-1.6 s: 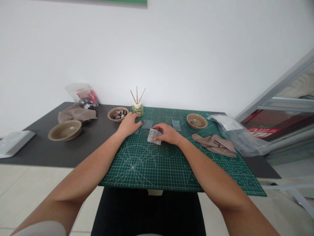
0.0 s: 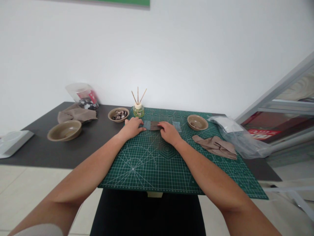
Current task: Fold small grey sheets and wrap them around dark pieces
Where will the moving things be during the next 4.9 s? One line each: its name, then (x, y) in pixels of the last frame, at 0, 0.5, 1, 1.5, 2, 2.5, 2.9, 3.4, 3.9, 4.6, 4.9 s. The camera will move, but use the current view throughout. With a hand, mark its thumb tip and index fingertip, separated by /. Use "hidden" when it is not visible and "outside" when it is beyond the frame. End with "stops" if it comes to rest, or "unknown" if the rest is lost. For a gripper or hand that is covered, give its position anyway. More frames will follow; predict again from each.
small sheet with brown face and grey back: (155, 126) (156, 126) (159, 121) (164, 123) (161, 125) (161, 124) stops
small blue-grey sheet with pale back: (147, 125) (147, 125) (148, 125) (144, 122) (140, 117) (144, 118) (152, 128) (155, 127) (155, 127) stops
left hand: (145, 128)/(142, 126) (144, 128)/(144, 124) (148, 130)/(146, 122) (145, 123)/(142, 127) (139, 118)/(137, 123) (140, 119)/(137, 124) (146, 125)/(143, 130) (151, 130)/(149, 128) (151, 129)/(148, 126) (150, 128)/(148, 127) (150, 129)/(147, 129)
right hand: (162, 129)/(156, 126) (157, 131)/(156, 126) (162, 123)/(160, 124) (162, 123)/(159, 122) (167, 128)/(163, 123) (163, 128)/(161, 120) (155, 133)/(156, 131) (158, 132)/(158, 130) (154, 129)/(147, 124) stops

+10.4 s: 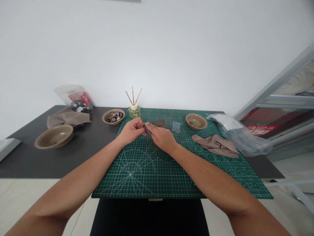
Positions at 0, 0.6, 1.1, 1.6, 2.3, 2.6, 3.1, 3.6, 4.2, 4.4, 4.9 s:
small blue-grey sheet with pale back: (148, 128) (149, 129) (149, 129) (149, 129) (155, 128) (155, 130) (154, 132) stops
left hand: (146, 130)/(142, 128) (147, 129)/(143, 128) (147, 130)/(142, 129) (148, 129)/(142, 128) (149, 129)/(147, 124) (150, 131)/(149, 127) (150, 134)/(148, 131) stops
right hand: (151, 133)/(144, 124) (153, 133)/(145, 124) (152, 133)/(144, 125) (152, 133)/(145, 125) (153, 128)/(150, 127) (151, 130)/(149, 130) (148, 132)/(149, 131) (148, 132)/(149, 132) (148, 134)/(150, 133) stops

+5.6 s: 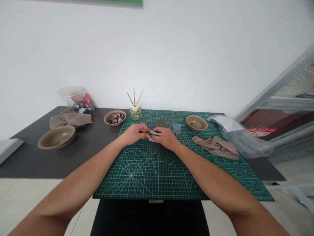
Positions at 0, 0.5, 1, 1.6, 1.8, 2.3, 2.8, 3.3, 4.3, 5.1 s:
right hand: (150, 137)/(150, 136) (149, 135)/(151, 136) (149, 137)/(151, 138) (150, 137)/(151, 139) (149, 137)/(152, 139) (149, 137)/(151, 139) (150, 135)/(152, 139) (152, 131)/(153, 133) (151, 133)/(151, 133) (150, 137)/(151, 135)

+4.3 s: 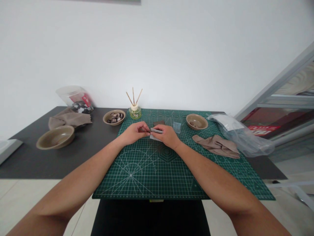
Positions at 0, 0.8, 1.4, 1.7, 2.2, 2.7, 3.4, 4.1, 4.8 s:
small blue-grey sheet with pale back: (156, 133) (155, 135) (156, 136) (156, 135) (156, 135) (155, 135) (155, 135) (156, 134) (153, 139)
left hand: (151, 135)/(148, 132) (150, 138)/(148, 136) (150, 139)/(148, 137) (150, 138)/(148, 136) (150, 138)/(148, 137) (150, 139)/(148, 137) (150, 138)/(148, 137) (150, 138)/(148, 137) (146, 130)/(146, 127)

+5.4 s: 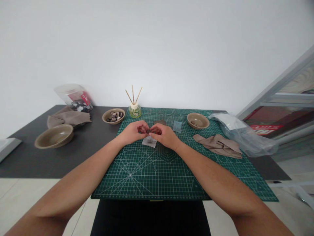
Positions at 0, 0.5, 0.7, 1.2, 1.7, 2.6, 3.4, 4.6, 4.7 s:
left hand: (149, 136)/(148, 131) (148, 138)/(149, 134) (149, 141)/(150, 136) (148, 140)/(150, 135) (148, 140)/(148, 137) stops
right hand: (149, 135)/(150, 132) (152, 138)/(152, 134) (152, 142)/(152, 138) (151, 141)/(150, 139) (150, 140)/(151, 139) (150, 142)/(153, 142) stops

